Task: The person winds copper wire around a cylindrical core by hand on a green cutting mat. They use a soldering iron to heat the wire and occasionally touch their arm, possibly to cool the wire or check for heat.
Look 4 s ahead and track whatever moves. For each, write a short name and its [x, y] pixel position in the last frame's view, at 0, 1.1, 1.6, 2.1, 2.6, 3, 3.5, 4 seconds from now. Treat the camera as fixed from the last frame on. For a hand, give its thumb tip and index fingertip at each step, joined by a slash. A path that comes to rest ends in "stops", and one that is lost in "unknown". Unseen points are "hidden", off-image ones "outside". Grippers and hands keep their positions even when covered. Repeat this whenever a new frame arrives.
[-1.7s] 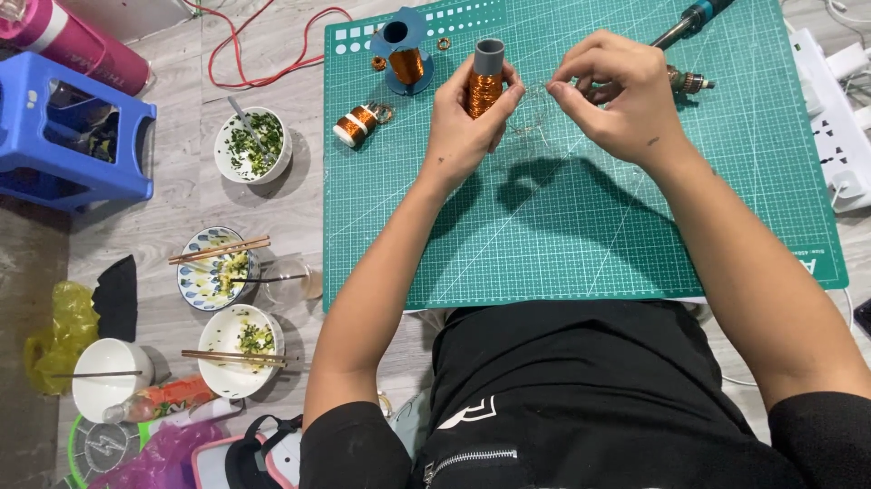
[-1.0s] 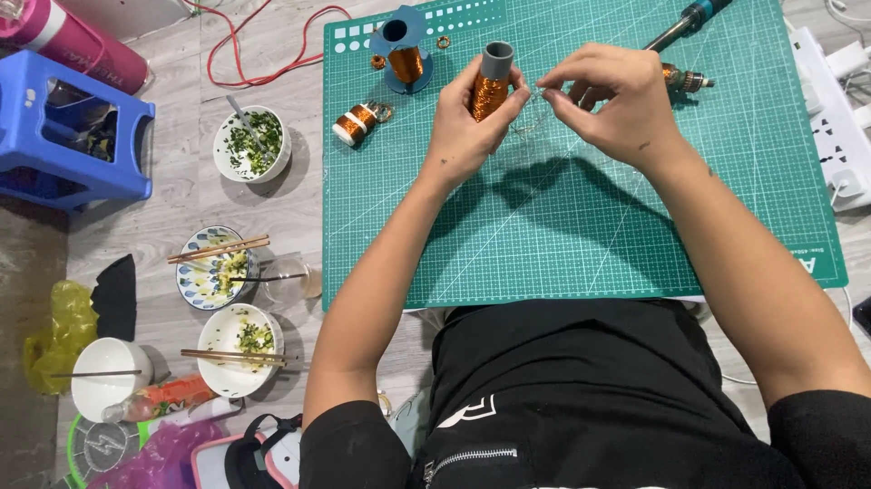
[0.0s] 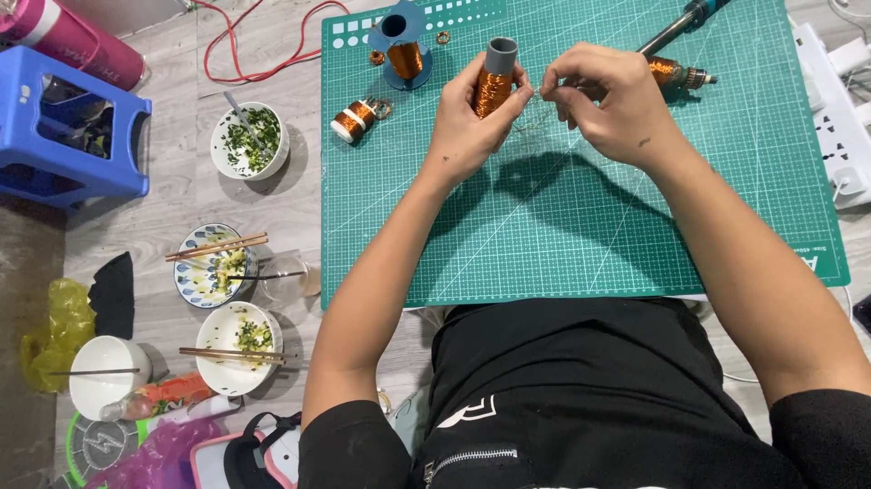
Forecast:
gray tube wound with copper wire: [494, 86] [488, 81] [481, 80] [484, 84] [486, 88] [474, 80] stops
left hand: [530, 95]/[527, 79] [527, 90]/[520, 69] [521, 83]/[513, 63] [527, 81]/[517, 63] [528, 84]/[516, 64] [517, 80]/[506, 62] stops
right hand: [559, 100]/[549, 94] [599, 80]/[548, 86] [543, 97]/[535, 101] [538, 91]/[534, 107] [526, 93]/[518, 91] [604, 23]/outside [690, 5]/[629, 13] [705, 10]/[637, 5]

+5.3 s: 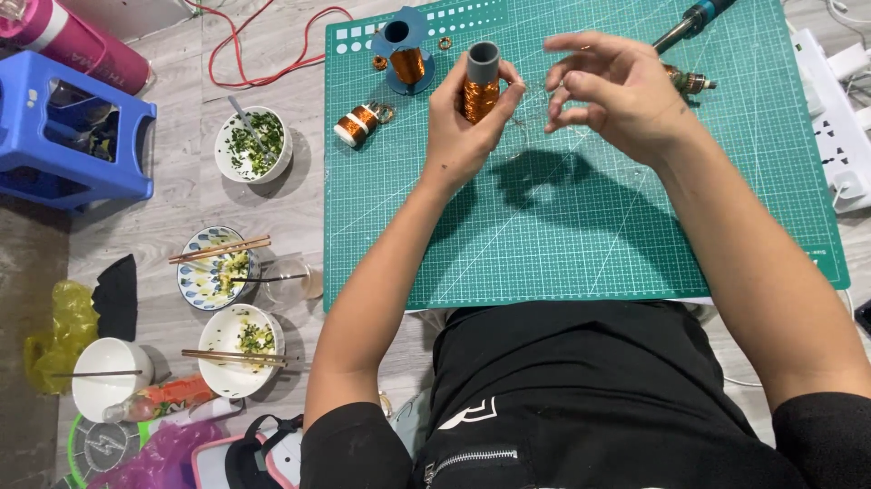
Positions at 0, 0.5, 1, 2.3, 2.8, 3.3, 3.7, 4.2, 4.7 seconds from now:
gray tube wound with copper wire: [480, 92] [499, 103] [496, 95] [503, 88] [518, 90] [517, 97] [514, 99] [511, 98] [504, 99]
loose tangle of thin copper wire: [531, 129] [538, 123] [535, 124] [535, 134] [541, 140] [542, 138] [542, 144] [548, 154] [542, 153]
left hand: [526, 90]/[514, 68] [543, 105]/[532, 88] [538, 96]/[529, 83] [527, 97]/[519, 58] [526, 97]/[536, 62] [541, 116]/[535, 78] [546, 107]/[543, 97] [539, 105]/[536, 98] [536, 103]/[532, 95]
right hand: [567, 80]/[548, 42] [539, 108]/[537, 107] [537, 107]/[536, 101] [539, 103]/[545, 103] [546, 95]/[547, 92] [543, 105]/[545, 98] [546, 104]/[545, 98] [543, 105]/[541, 99] [544, 101]/[545, 92]

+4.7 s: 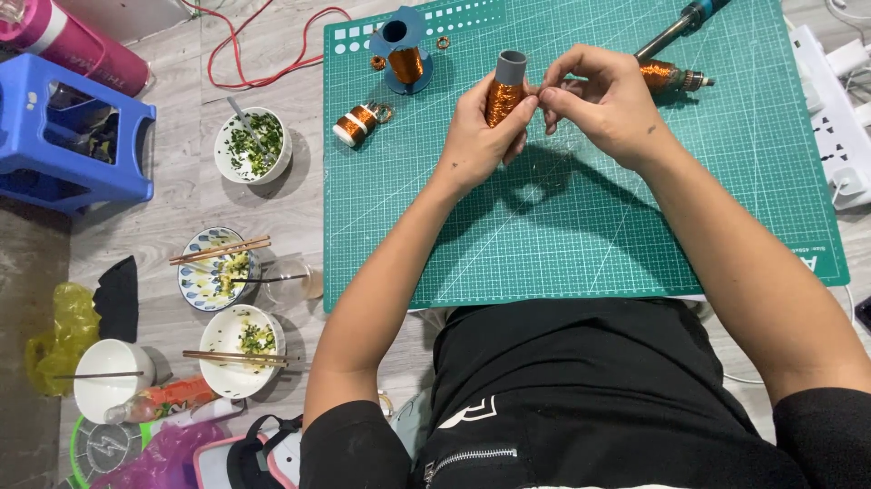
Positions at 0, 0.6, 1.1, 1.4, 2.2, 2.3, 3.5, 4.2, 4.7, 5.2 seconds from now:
gray tube wound with copper wire: [504, 98] [503, 99] [491, 92] [484, 87] [469, 81] [464, 84] [458, 15] outside outside outside
loose tangle of thin copper wire: [542, 152] [543, 156] [536, 143] [532, 142] [509, 117] stops
left hand: [535, 101]/[531, 94] [534, 102]/[529, 98] [522, 92]/[520, 91] [514, 86]/[514, 82] [497, 75]/[497, 75] [489, 77]/[489, 76] [480, 10]/[473, 15] outside outside outside
right hand: [543, 100]/[544, 90] [538, 107]/[533, 96] [540, 126]/[533, 118] [566, 104]/[535, 101] [593, 58]/[588, 35] [589, 125]/[574, 112] [701, 425]/[698, 412] [694, 407]/[696, 383] outside outside

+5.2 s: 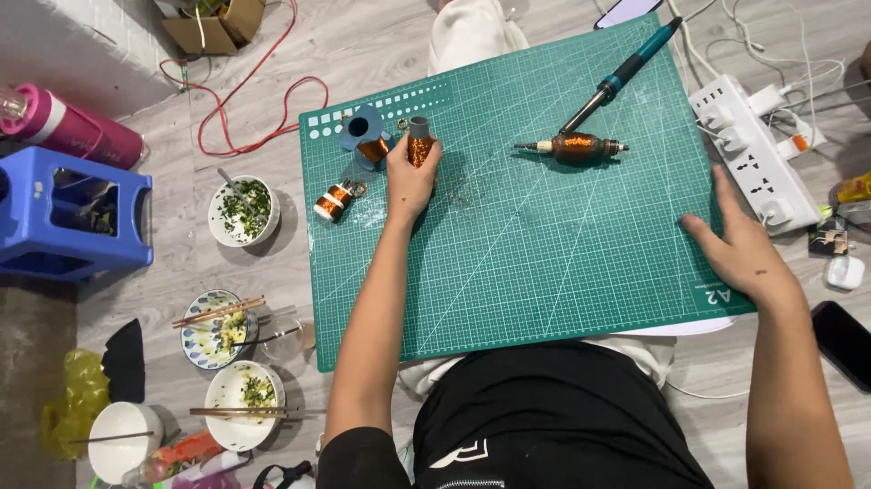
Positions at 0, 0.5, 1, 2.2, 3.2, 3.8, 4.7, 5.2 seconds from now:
gray tube wound with copper wire: [419, 148] [419, 148] [411, 137] stops
left hand: [439, 146]/[437, 145] [440, 146]/[437, 146] [429, 134]/[428, 137] [430, 130]/[429, 129] stops
right hand: [691, 222]/[720, 172] [690, 225]/[721, 181] [418, 312]/[414, 285] [397, 304]/[406, 269] [403, 294]/[412, 303] [400, 295]/[413, 293] [404, 297]/[415, 279] [405, 296]/[410, 282]

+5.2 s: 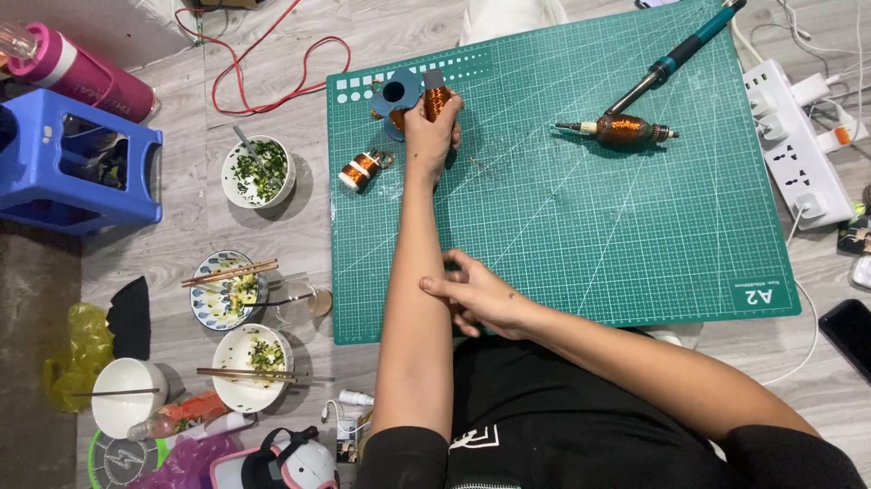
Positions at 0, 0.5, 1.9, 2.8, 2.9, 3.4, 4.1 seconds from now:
gray tube wound with copper wire: [437, 102] [442, 109] [509, 149] [507, 153] [508, 152] [489, 119] [522, 44]
loose tangle of thin copper wire: [485, 164] [485, 164] [539, 208] [539, 208] [539, 208] [520, 142] [520, 142]
left hand: [459, 100]/[459, 100] [467, 105]/[465, 102] [535, 154]/[537, 147] [536, 157]/[533, 152] [534, 156]/[534, 149] [510, 119]/[512, 123] [542, 52]/[542, 63]
right hand: [429, 282]/[431, 266] [553, 141]/[557, 152] [563, 149]/[555, 150] [554, 154]/[554, 144] [554, 156]/[553, 152] [543, 254]/[550, 257] [465, 288]/[404, 319]

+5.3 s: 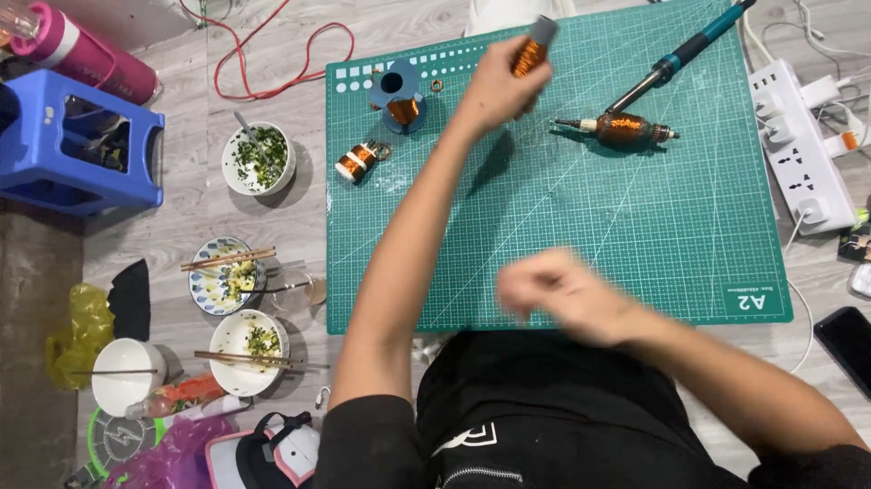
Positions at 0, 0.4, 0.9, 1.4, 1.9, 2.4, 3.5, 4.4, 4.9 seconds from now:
gray tube wound with copper wire: [529, 56] [550, 151] [527, 160] [511, 144] [511, 138] [487, 125] [417, 123] [387, 139] [506, 187]
loose tangle of thin copper wire: [528, 133] [567, 127] [555, 170] [545, 179] [544, 187] [532, 166] [584, 209] [574, 194] [565, 170]
left hand: [550, 70]/[547, 67] [569, 178]/[571, 146] [559, 169]/[546, 154] [537, 148]/[535, 138] [536, 141]/[535, 139] [511, 125]/[511, 120] [442, 133]/[442, 131] [422, 164]/[419, 151] [518, 214]/[513, 203]
right hand: [511, 291]/[523, 319] [609, 119]/[596, 120] [566, 166]/[563, 163] [566, 146]/[565, 144] [571, 154]/[566, 154] [601, 148]/[593, 143] [623, 228]/[608, 237] [630, 281]/[596, 213] [549, 217]/[513, 202]

